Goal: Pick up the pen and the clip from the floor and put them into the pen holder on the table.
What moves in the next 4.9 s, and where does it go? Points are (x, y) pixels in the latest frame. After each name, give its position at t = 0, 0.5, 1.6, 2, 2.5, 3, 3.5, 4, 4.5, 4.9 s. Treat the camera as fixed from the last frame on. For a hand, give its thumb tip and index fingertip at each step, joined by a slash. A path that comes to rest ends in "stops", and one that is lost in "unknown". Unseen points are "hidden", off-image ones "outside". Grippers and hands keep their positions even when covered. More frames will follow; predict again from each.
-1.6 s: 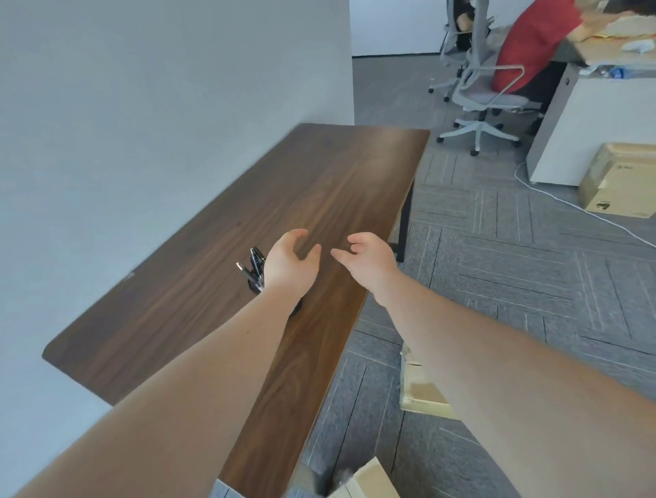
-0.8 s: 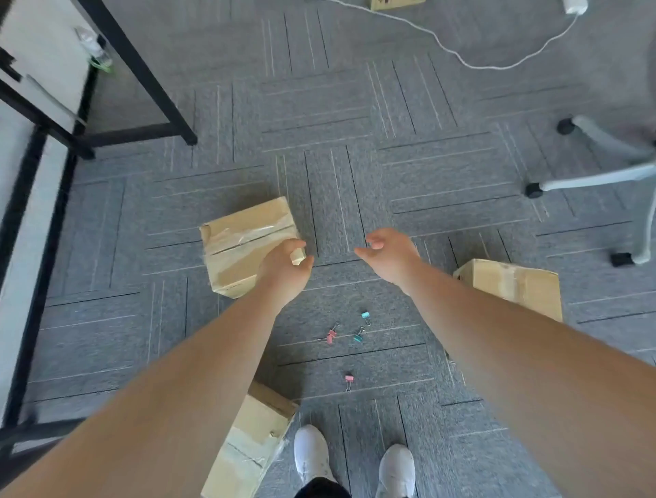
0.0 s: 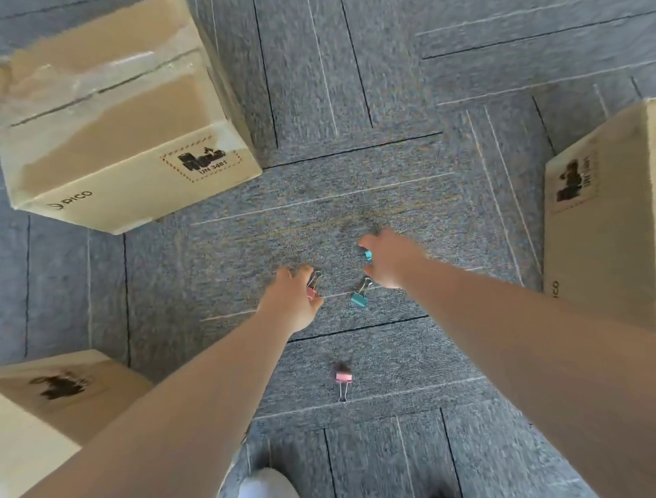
pink binder clips: (312, 292) (316, 291) (347, 362) (335, 341) (133, 186) hidden hidden hidden hidden hidden
blue and teal binder clips: (364, 277) (356, 298) (356, 299) (368, 298) hidden hidden hidden hidden hidden hidden
left hand: (320, 297)/(308, 264) (309, 304)/(314, 274) (354, 372)/(340, 371) (326, 349)/(325, 354) (79, 213)/(133, 228) unknown
right hand: (368, 265)/(362, 244) (371, 270)/(372, 255) (350, 294)/(372, 298) (364, 293)/(372, 301) (389, 69)/(359, 181) unknown

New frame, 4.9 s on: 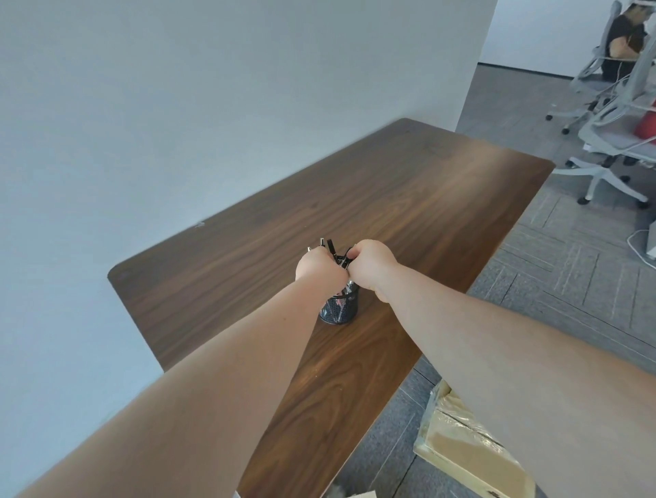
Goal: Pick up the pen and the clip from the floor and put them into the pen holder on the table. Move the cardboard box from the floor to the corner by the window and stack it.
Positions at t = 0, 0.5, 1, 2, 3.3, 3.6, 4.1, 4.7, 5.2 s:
blue and teal binder clips: (348, 263) (353, 269) (353, 308) hidden hidden hidden hidden hidden hidden
left hand: (335, 273)/(335, 263) (332, 277)/(336, 255) (357, 365)/(348, 329) outside outside outside outside outside outside
right hand: (354, 270)/(349, 259) (352, 275)/(353, 255) (401, 365)/(396, 332) outside outside outside outside outside outside

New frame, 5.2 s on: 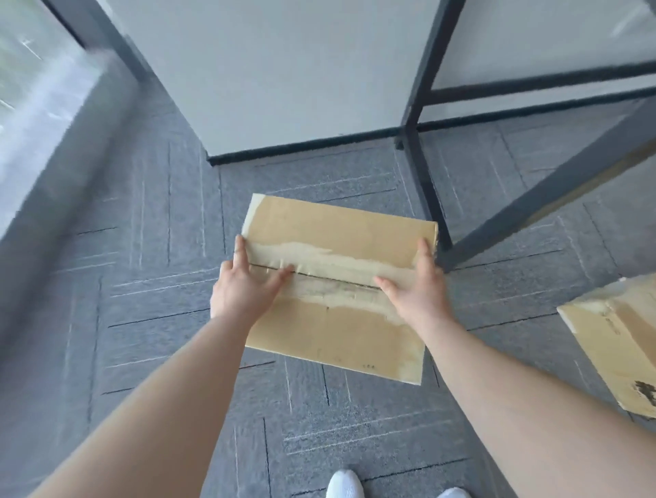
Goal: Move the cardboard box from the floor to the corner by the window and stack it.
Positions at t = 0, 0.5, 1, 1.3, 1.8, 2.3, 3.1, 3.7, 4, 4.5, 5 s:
taped cardboard box: (336, 284) (122, 190) (32, 119) (29, 102) (103, 102) (141, 115) (140, 96) (141, 86) stops
left hand: (292, 262)/(237, 231) (44, 169)/outside outside outside (62, 95)/(33, 87) (107, 110)/(88, 97) (103, 121)/(100, 102) (108, 110)/(104, 92) (90, 96)/(97, 87) (71, 107)/(88, 104) (183, 166)/(213, 155)
right hand: (376, 274)/(423, 236) (150, 154)/(196, 113) (45, 83)/(80, 51) (42, 73)/(72, 47) (112, 83)/(139, 66) (150, 102)/(171, 89) (154, 118)/(157, 99) (159, 108)/(162, 90) (132, 97)/(143, 86) (115, 120)/(138, 109) (237, 219)/(276, 210)

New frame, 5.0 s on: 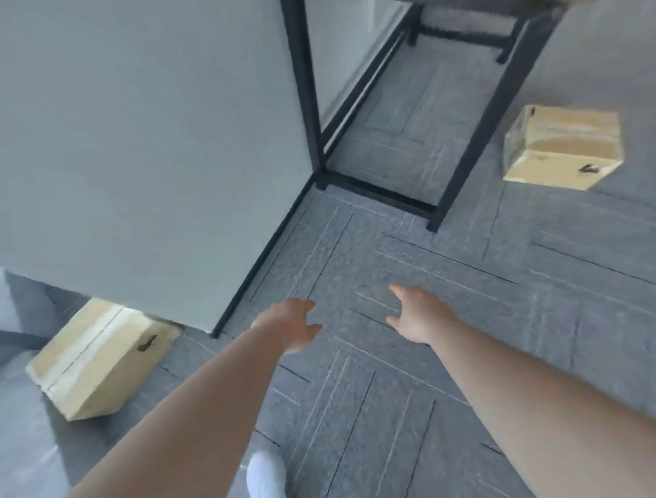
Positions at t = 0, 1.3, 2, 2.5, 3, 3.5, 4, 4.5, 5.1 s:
cardboard box with torn corner and loose tape: (564, 147) (564, 147) (564, 147) (562, 145) (563, 140) (600, 153) (591, 251) (532, 375) (322, 474)
left hand: (321, 322)/(314, 296) (628, 131)/(611, 115) (560, 135)/(541, 120) (561, 138)/(534, 122) (567, 134)/(531, 125) (616, 154)/(567, 140) (631, 269)/(568, 272) (603, 433)/(539, 464) outside
right hand: (387, 313)/(392, 281) outside (602, 137)/(615, 124) (592, 139)/(604, 127) (599, 128)/(601, 116) (651, 139)/(643, 116) (648, 229)/(607, 198) (585, 351)/(528, 306) (352, 451)/(311, 401)

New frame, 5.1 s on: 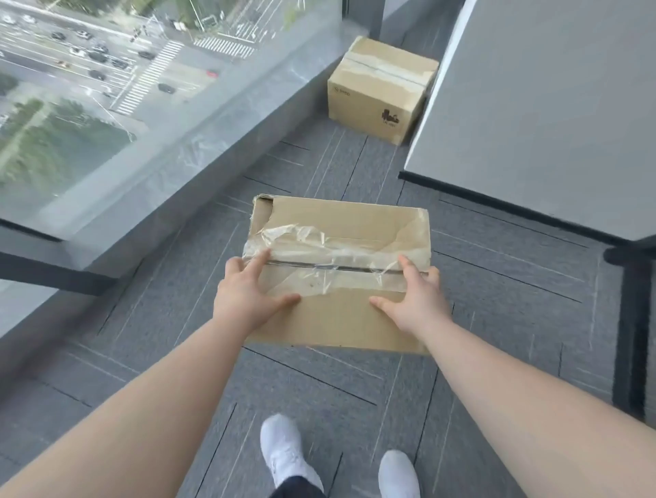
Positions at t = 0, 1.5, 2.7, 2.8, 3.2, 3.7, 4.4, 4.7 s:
cardboard box with torn corner and loose tape: (338, 272) (387, 59) (391, 66) (391, 65) (385, 64) (385, 64) (385, 64) hidden
left hand: (298, 291)/(267, 244) (353, 13)/outside (361, 19)/(357, 0) (361, 18)/outside (356, 2)/outside (336, 66)/(339, 53) (446, 315)/(476, 302) outside
right hand: (370, 294)/(402, 252) (397, 34)/(425, 23) (410, 32)/(433, 20) (409, 30)/(433, 19) (395, 16)/(414, 6) (374, 80)/(392, 70) (458, 384)/(482, 394) outside

